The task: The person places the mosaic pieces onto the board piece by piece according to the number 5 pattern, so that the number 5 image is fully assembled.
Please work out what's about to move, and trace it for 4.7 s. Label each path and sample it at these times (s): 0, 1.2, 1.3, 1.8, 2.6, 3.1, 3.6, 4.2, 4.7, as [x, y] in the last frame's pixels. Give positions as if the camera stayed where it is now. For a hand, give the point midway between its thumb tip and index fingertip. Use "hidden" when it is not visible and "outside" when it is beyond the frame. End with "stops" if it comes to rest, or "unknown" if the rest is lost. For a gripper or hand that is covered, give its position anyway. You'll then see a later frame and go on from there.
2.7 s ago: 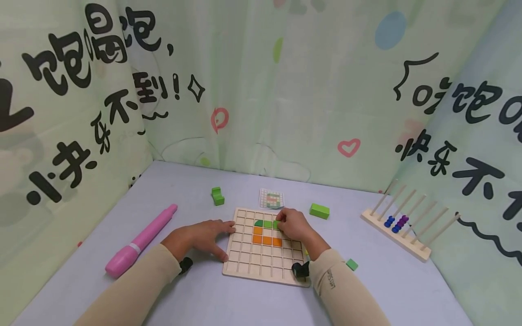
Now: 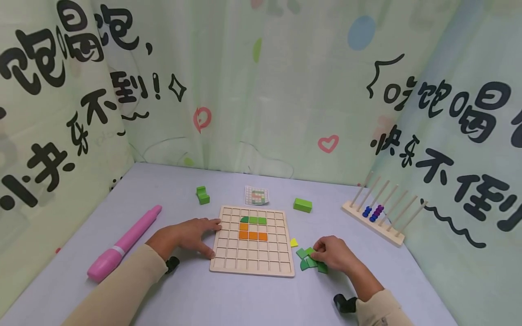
light green square tile: [310, 251] [291, 233] [285, 229] [273, 221] stops
right hand: [319, 251] [298, 229] [293, 227] [281, 216] [277, 217] [289, 227] [300, 240] [302, 241] [305, 240]

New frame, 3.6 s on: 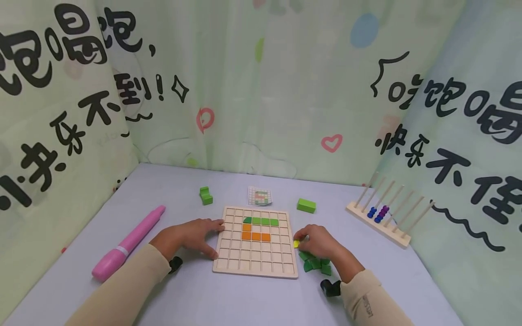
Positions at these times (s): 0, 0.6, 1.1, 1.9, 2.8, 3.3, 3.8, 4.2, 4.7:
yellow quarter-circle tile: [297, 244] [300, 242] [304, 242] [276, 236] stops
right hand: [303, 241] [306, 242] [308, 241] [283, 234] [282, 236] [288, 234] [311, 248] [311, 254] [311, 254]

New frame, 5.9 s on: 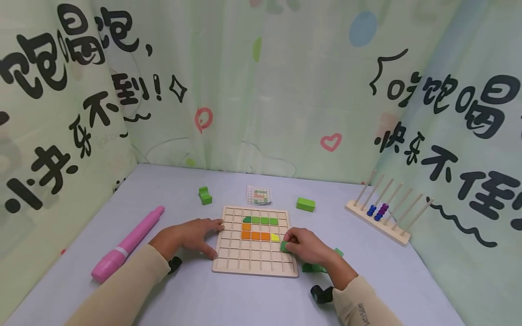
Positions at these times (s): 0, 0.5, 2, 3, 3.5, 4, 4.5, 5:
green square tile: [338, 253] [338, 253] [336, 251] [322, 244] [290, 249] [276, 254] stops
right hand: [292, 243] [282, 241] [340, 248] [328, 243] [297, 246] [284, 251] [283, 252] [289, 248]

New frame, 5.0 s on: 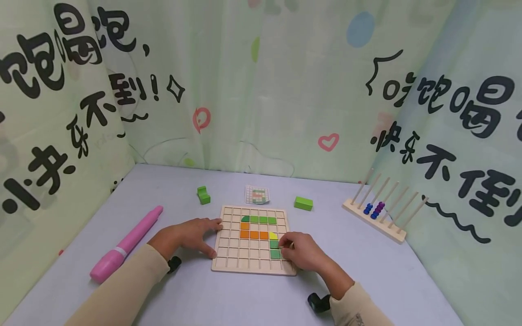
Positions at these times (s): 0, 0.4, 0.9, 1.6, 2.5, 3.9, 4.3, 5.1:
dark green quarter-circle tile: hidden hidden [323, 256] [319, 255] [275, 262] stops
green square tile: [314, 265] [314, 265] [314, 265] [314, 265] [314, 265] [314, 265] [313, 264] [300, 259]
right hand: [288, 247] [315, 245] [326, 254] [324, 251] [282, 259] [314, 253] [319, 260] [306, 258]

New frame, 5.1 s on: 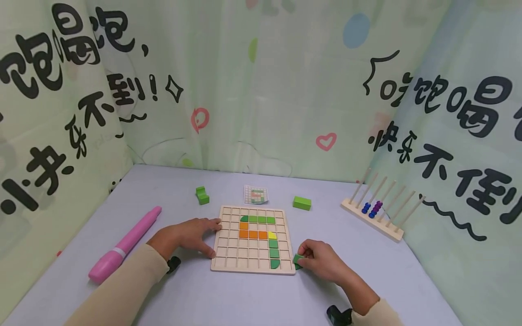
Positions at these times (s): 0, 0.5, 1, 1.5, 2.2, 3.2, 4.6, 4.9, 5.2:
green square tile: [299, 259] [271, 261] [263, 263] stops
green square tile: [324, 268] [324, 268] [324, 268] [324, 268] hidden [325, 268] [259, 261] [252, 263] [252, 262]
right hand: [305, 257] [280, 257] [272, 259] [271, 260] [289, 259] [327, 268] [266, 258] [261, 258] [260, 259]

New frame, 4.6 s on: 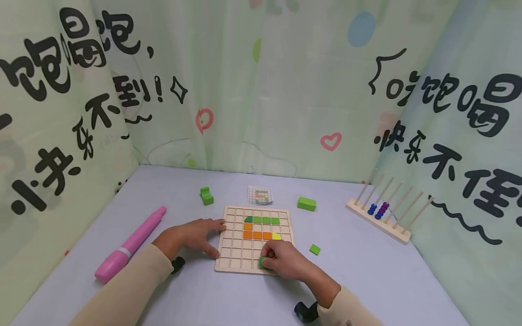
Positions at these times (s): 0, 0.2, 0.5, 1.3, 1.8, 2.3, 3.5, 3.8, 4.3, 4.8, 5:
dark green quarter-circle tile: hidden hidden hidden hidden [302, 266] [304, 266] [255, 261] [247, 261] stops
right hand: [270, 259] [265, 260] [264, 261] [282, 253] [307, 260] [311, 265] [263, 256] [254, 257] [251, 260] [255, 256] [266, 251]

